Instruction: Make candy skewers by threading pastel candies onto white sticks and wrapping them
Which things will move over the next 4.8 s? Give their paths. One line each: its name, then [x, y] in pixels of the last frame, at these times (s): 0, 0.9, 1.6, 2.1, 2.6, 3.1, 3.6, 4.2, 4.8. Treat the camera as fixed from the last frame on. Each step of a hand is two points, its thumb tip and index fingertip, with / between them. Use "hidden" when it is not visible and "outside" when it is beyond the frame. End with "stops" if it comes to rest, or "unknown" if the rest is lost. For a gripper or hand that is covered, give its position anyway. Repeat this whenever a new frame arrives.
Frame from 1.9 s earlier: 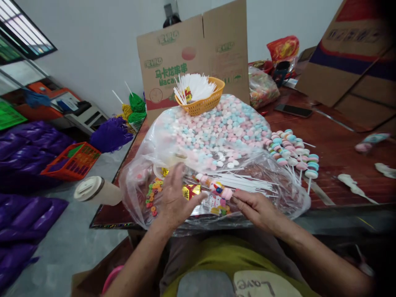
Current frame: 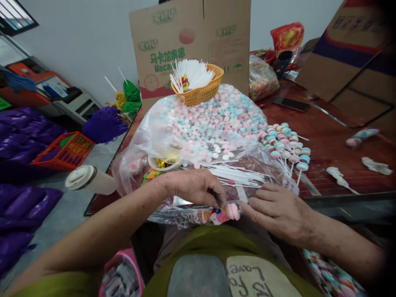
pink candy skewer in printed wrapper: [210, 215] [224, 204] [214, 200] [221, 195] [227, 197] [226, 192] [217, 181] [212, 179] [218, 198]
left hand: [221, 208]/[226, 220] [230, 203]/[232, 211] [218, 227]/[217, 207] [226, 209]/[209, 199] [230, 207]/[231, 192] [233, 193]/[227, 196] [215, 188]/[217, 190] [220, 202]/[222, 204] [231, 220]/[228, 203]
right hand: [250, 211]/[241, 209] [250, 207]/[240, 207] [251, 203]/[247, 208] [258, 203]/[258, 213] [267, 205]/[266, 213] [261, 199]/[257, 206] [247, 197]/[246, 204] [243, 194]/[241, 202] [235, 200]/[236, 207]

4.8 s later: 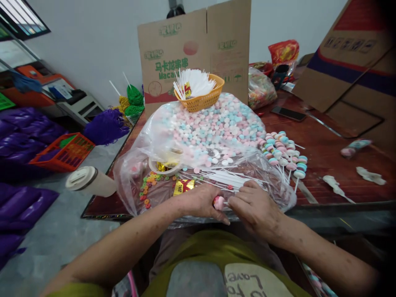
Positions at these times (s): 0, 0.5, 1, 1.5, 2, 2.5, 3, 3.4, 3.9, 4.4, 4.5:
pink candy skewer in printed wrapper: [217, 202] [216, 202] [213, 190] [200, 179] [205, 180] [208, 184] [207, 184] [207, 193] [204, 182] [210, 195] [208, 192]
left hand: [229, 225]/[227, 208] [221, 222]/[218, 211] [212, 189]/[208, 185] [199, 192]/[204, 193] [202, 192]/[206, 193] [211, 197]/[210, 202] [207, 201]/[209, 204] [211, 207]/[213, 212] [197, 179]/[197, 181] [206, 189]/[203, 193] [203, 188]/[200, 193]
right hand: [234, 205]/[234, 212] [237, 200]/[239, 209] [226, 192]/[234, 202] [210, 198]/[213, 208] [214, 196]/[218, 207] [214, 194]/[213, 205] [213, 192]/[212, 196] [215, 197]/[219, 198] [225, 188]/[221, 180] [219, 191]/[212, 189] [222, 185]/[217, 179]

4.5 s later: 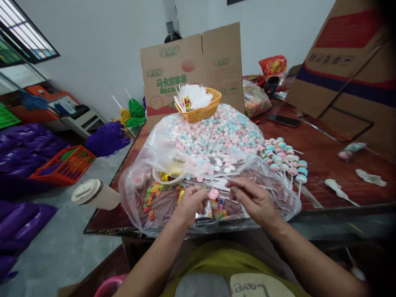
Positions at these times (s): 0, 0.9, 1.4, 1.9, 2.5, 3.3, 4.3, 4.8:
pink candy skewer in printed wrapper: [213, 200] [211, 215] [210, 221] [213, 224] [217, 216] [219, 202] [219, 207] [214, 210]
left hand: [209, 196]/[206, 201] [210, 207]/[206, 203] [214, 212]/[210, 205] [215, 213]/[211, 207] [221, 215]/[221, 208] [217, 210]/[217, 204] [228, 223]/[227, 212] [218, 219]/[222, 217]
right hand: [227, 192]/[222, 187] [208, 203]/[212, 207] [217, 211]/[213, 215] [221, 215]/[212, 219] [227, 207]/[225, 211] [233, 204]/[229, 203] [233, 209]/[230, 212] [240, 203]/[229, 197]

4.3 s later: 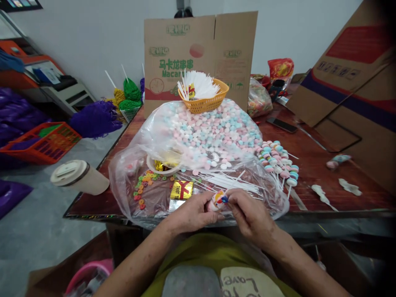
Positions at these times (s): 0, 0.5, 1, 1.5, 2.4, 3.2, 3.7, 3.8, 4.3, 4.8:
pink candy skewer in printed wrapper: [217, 202] [213, 204] [211, 211] [211, 214] [215, 201] [211, 199] [212, 223] [211, 225] [213, 203] [215, 207]
left hand: [225, 219]/[224, 207] [217, 214]/[219, 212] [215, 217]/[223, 218] [213, 220]/[223, 222] [219, 222]/[221, 220] [206, 197]/[210, 199] [216, 214]/[216, 220] [217, 215]/[221, 219] [218, 219]/[217, 211] [225, 198]/[225, 200]
right hand: [232, 206]/[229, 208] [241, 200]/[233, 193] [238, 199]/[230, 194] [235, 203]/[227, 202] [224, 210]/[223, 217] [224, 199]/[219, 195] [224, 223]/[213, 219] [224, 226]/[217, 225] [268, 179]/[267, 155] [238, 186]/[228, 176]

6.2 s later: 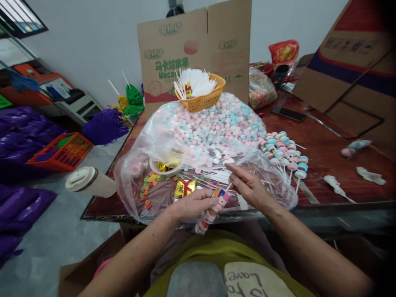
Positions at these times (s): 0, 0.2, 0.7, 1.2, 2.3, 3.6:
pink candy skewer in printed wrapper: [212, 212] [213, 206] [191, 220] [182, 205] [157, 211] [185, 228]
left hand: [222, 202]/[221, 204] [216, 198]/[214, 207] [210, 205]/[208, 212] [181, 213]/[183, 211] [165, 189]/[168, 195] [184, 197]/[182, 198]
right hand: [234, 175]/[228, 161] [221, 195]/[220, 194] [218, 188]/[213, 185] [188, 213]/[189, 221] [162, 200]/[157, 177] [187, 201]/[193, 208]

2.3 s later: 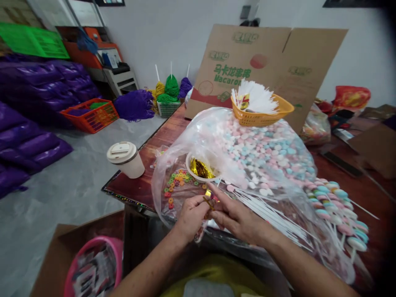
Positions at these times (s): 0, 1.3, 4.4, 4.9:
pink candy skewer in printed wrapper: [202, 224] [233, 261] hidden hidden
left hand: [213, 201]/[213, 208] [243, 225]/[231, 221] [244, 223]/[232, 218] [237, 227]/[237, 215]
right hand: [214, 215]/[208, 185] [238, 227]/[240, 237] unknown

